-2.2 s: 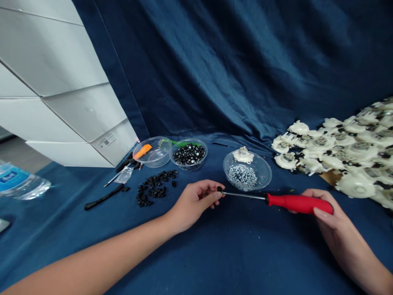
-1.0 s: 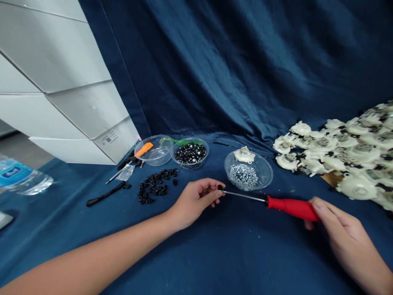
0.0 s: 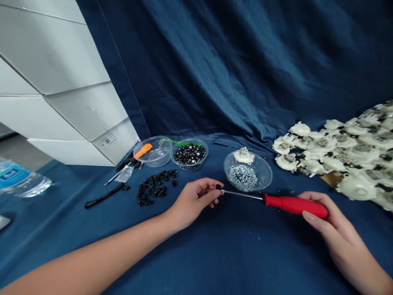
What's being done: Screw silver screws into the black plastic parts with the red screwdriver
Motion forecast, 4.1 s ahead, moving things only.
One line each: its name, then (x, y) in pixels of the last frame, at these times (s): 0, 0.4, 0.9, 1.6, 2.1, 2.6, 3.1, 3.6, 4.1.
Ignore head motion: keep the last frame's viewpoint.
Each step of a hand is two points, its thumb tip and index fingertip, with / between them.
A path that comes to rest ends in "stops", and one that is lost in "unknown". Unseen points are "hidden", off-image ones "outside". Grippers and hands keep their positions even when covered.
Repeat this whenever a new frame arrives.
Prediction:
right hand: (304, 209)/(299, 198) (305, 212)/(299, 201) (307, 211)/(300, 202) (307, 207)/(302, 219) (305, 208)/(298, 208) (303, 210)/(298, 202) stops

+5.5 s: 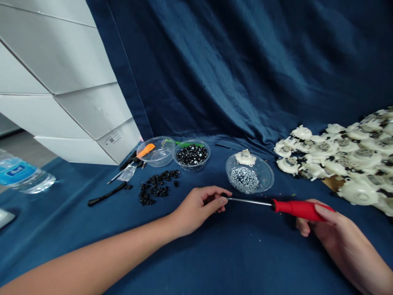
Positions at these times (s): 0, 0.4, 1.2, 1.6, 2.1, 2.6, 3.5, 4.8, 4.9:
red screwdriver: (290, 207) (289, 209) (281, 211) (282, 212) (282, 210) (285, 211) hidden (289, 207) (289, 207)
left hand: (229, 199)/(234, 197) (228, 197)/(230, 201) (223, 188)/(225, 199) (224, 189)/(225, 200) (224, 190)/(224, 201) (226, 193)/(225, 203) (230, 202)/(229, 208) (231, 205)/(232, 206) (231, 206)/(233, 207)
right hand: (314, 202)/(298, 214) (317, 205)/(308, 231) (305, 219)/(297, 214) (304, 213)/(307, 236) (299, 220)/(296, 206) (304, 211)/(308, 234) unknown

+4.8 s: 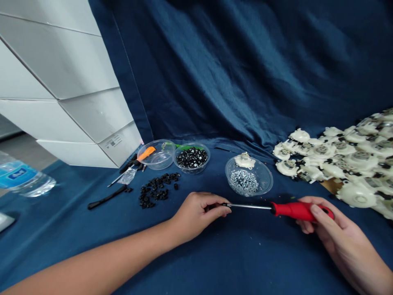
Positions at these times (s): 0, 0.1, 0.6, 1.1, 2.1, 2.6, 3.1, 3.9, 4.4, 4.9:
red screwdriver: (289, 210) (289, 210) hidden hidden (294, 207) (314, 193) (291, 196) (295, 221) (300, 200) (297, 211)
left hand: (231, 208)/(233, 209) (231, 208)/(233, 210) (229, 204)/(230, 211) (228, 203)/(228, 209) (231, 208)/(224, 222) (214, 186)/(205, 183) (173, 185)/(164, 183) (179, 184)/(170, 189) (171, 193)/(165, 194) (167, 194)/(169, 195)

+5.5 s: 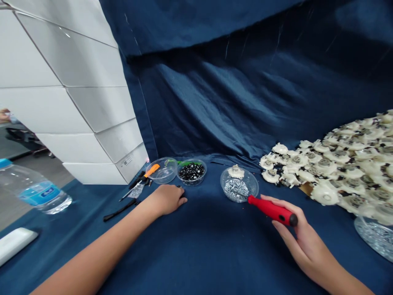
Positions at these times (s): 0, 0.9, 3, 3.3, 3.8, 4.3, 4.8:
red screwdriver: (262, 205) (266, 204) (276, 221) (276, 222) (275, 225) stops
handful of black plastic parts: hidden (220, 227) (212, 217) (212, 218) (212, 221) (213, 224) (212, 224)
left hand: (186, 198)/(180, 199) (230, 232)/(234, 234) (226, 223)/(218, 228) (226, 224)/(218, 230) (226, 228)/(218, 234) (226, 234)/(219, 236) (223, 234)/(217, 236)
right hand: (275, 222)/(271, 200) (273, 215)/(273, 201) (288, 208)/(274, 214) (287, 210)/(274, 214) stops

